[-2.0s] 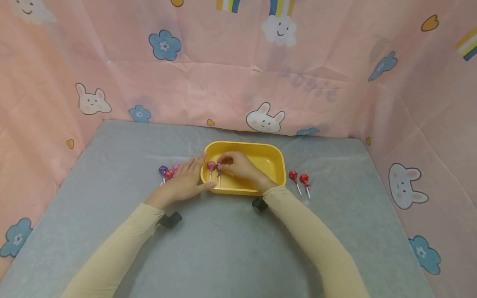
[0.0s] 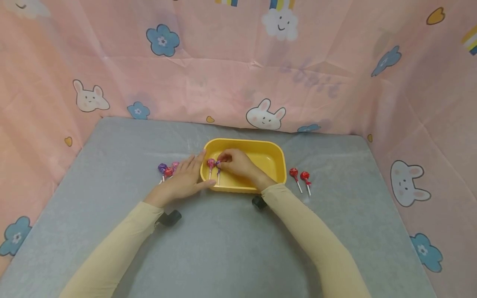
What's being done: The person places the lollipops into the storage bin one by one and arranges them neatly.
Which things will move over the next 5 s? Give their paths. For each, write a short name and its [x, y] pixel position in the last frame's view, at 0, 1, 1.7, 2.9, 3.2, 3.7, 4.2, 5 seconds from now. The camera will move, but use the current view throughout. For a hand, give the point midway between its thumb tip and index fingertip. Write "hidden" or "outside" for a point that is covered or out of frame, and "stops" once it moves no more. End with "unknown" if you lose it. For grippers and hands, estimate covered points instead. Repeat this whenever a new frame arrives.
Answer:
right hand: [224, 163] [225, 163] [231, 160] [258, 145] [270, 144] [286, 145] [296, 149] [301, 158]

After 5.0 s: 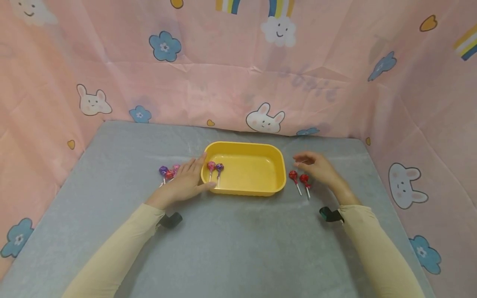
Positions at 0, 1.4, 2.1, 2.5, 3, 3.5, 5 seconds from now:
dark red lollipop: [294, 178] [294, 178] [294, 177] [294, 177] [294, 177] [296, 175] [290, 163]
right hand: [300, 161] [297, 172] [297, 173] [297, 174] [297, 174] [298, 172] [294, 159]

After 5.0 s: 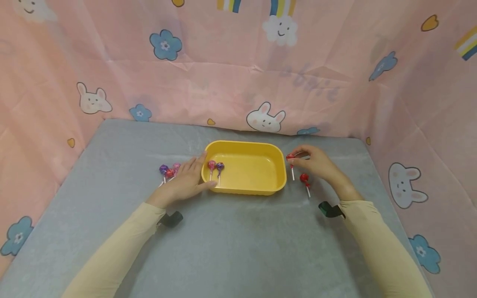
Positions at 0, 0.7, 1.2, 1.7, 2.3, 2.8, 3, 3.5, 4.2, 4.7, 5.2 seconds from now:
dark red lollipop: [291, 162] [281, 158] [270, 157] [260, 156] [249, 156] [244, 156] [242, 156] [238, 156] [234, 159] [232, 161] [231, 163]
right hand: [295, 158] [284, 154] [275, 153] [265, 152] [254, 153] [249, 152] [247, 152] [243, 153] [240, 156] [238, 157] [236, 160]

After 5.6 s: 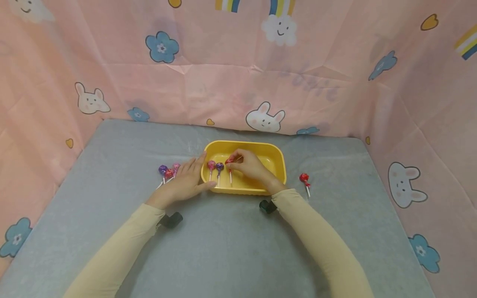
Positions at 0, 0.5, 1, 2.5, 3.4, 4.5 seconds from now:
right hand: [235, 162] [234, 164] [234, 164] [234, 165] [234, 164] [247, 157]

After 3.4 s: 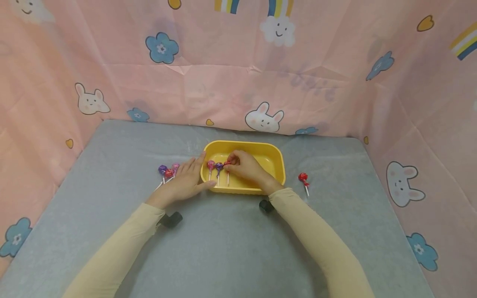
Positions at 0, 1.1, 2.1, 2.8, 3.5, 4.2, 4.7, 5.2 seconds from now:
right hand: [233, 164] [246, 157] [282, 155] [302, 161] [308, 168] [308, 172] stops

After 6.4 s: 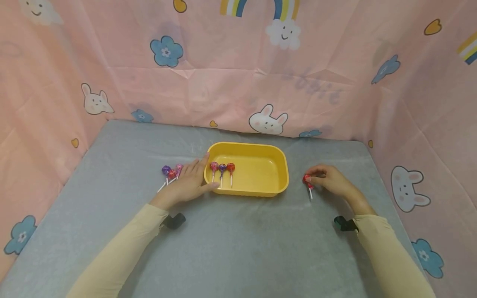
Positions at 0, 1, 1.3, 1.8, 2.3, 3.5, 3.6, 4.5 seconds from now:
bright red lollipop: [309, 183] [302, 171] [296, 168] [287, 164] [279, 163] [263, 161] [261, 161] [252, 164]
right hand: [311, 176] [304, 165] [298, 162] [288, 159] [281, 158] [266, 156] [264, 156] [256, 158]

